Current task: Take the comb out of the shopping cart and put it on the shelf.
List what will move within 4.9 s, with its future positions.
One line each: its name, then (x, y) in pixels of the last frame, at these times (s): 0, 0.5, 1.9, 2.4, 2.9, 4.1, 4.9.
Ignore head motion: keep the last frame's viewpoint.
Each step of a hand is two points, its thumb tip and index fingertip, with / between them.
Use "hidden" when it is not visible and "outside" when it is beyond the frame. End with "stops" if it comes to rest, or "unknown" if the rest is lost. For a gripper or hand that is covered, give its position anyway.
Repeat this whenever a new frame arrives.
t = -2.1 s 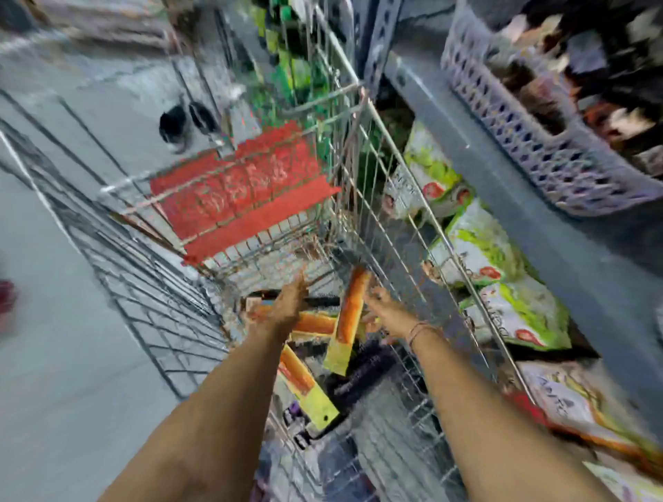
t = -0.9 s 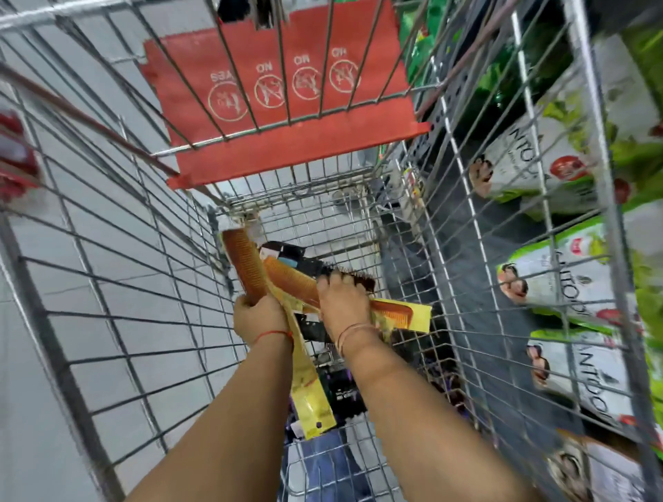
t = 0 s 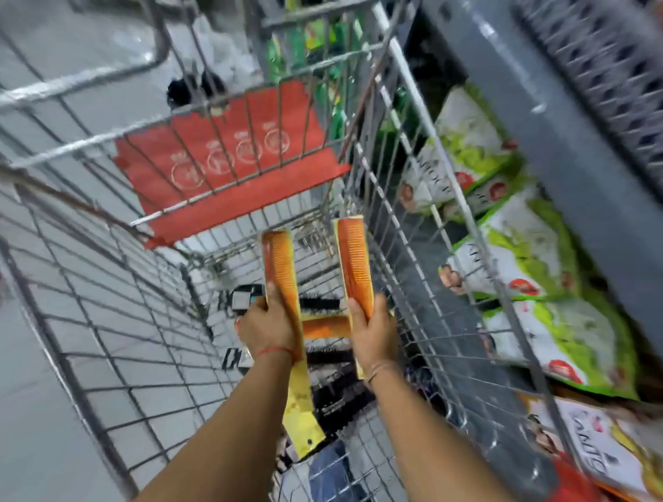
orange comb in yellow sleeve: (285, 305) (428, 300) outside outside stops
orange comb in yellow sleeve: (356, 285) (593, 428) hidden hidden hidden hidden hidden
orange comb in yellow sleeve: (301, 426) (301, 426) (301, 426) (301, 426) (289, 404) (447, 301) hidden
orange comb in yellow sleeve: (325, 327) (325, 327) (325, 327) (325, 327) (326, 333) (530, 305) hidden
left hand: (265, 279)/(279, 301) (418, 285)/(393, 302) unknown
right hand: (351, 298)/(362, 305) (563, 437)/(574, 446) unknown

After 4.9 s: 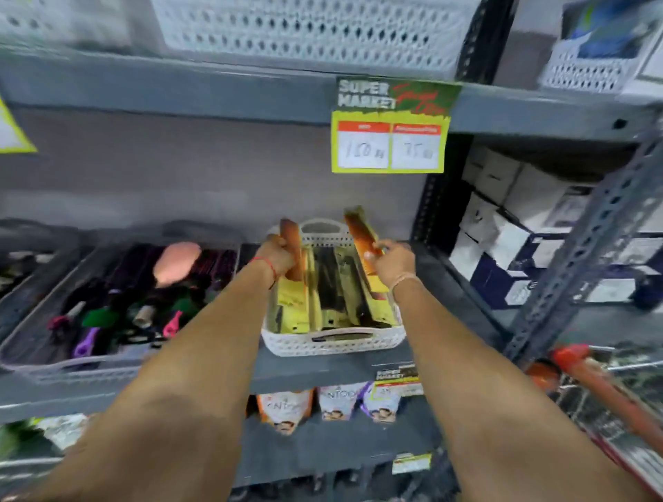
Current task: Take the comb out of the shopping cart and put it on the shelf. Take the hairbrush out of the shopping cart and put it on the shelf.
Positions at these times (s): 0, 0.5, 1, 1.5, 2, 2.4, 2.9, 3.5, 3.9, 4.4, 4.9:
orange comb in yellow sleeve: (293, 274) (284, 298) (276, 292) stops
orange comb in yellow sleeve: (368, 259) (363, 274) hidden hidden hidden hidden hidden hidden hidden hidden (361, 282)
black round hairbrush with light blue handle: outside outside outside outside outside outside outside outside outside outside (44, 265)
left hand: (290, 252)/(297, 246) (296, 262)/(282, 245) outside outside outside outside outside outside outside outside (50, 298)/(45, 285)
right hand: (369, 256)/(372, 247) (369, 266)/(379, 250) outside outside outside outside outside outside outside outside (74, 278)/(102, 260)

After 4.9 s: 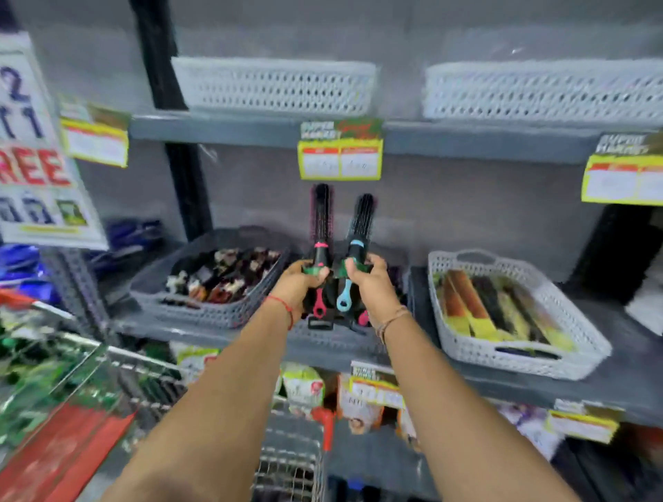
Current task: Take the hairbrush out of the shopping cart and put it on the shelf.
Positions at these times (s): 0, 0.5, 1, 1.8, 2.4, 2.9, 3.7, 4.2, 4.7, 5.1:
black round hairbrush with pink handle: (321, 248) (346, 287) (330, 284) stops
black round hairbrush with light blue handle: (356, 248) (381, 290) stops
black round hairbrush with purple handle: outside outside outside outside outside outside outside outside (175, 414) (288, 275)
black round hairbrush with purple handle: outside outside outside outside outside (212, 499) outside (216, 483) (230, 395) (333, 274)
left hand: (328, 274)/(329, 265) (342, 301)/(331, 297) (195, 296)/(198, 307) outside outside outside outside outside (190, 447)/(183, 431) (284, 288)/(288, 283)
right hand: (345, 263)/(355, 255) (385, 297)/(393, 297) (269, 264)/(278, 287) outside outside (222, 497)/outside outside/(233, 497) outside/(224, 492) (212, 434)/(235, 409) (336, 295)/(351, 284)

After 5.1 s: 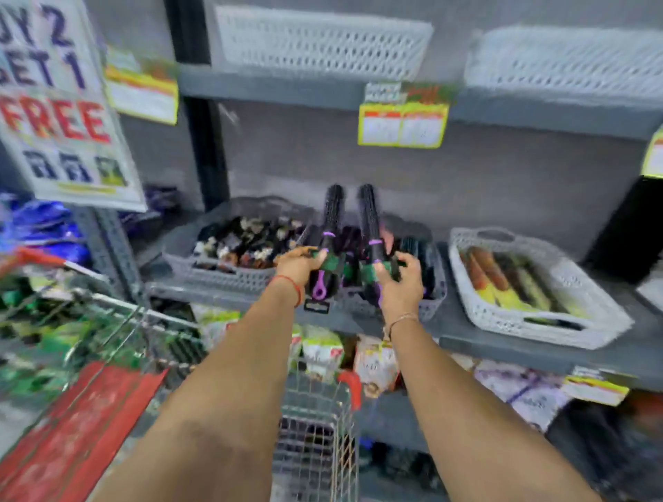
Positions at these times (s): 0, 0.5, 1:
black round hairbrush with purple handle: (328, 243) (376, 251) (384, 260)
black round hairbrush with purple handle: (374, 243) (406, 256) (398, 262)
left hand: (324, 256)/(328, 251) (362, 250)/(349, 260) (348, 274)/(336, 269)
right hand: (376, 264)/(390, 254) (412, 267)/(407, 258) (413, 290)/(428, 277)

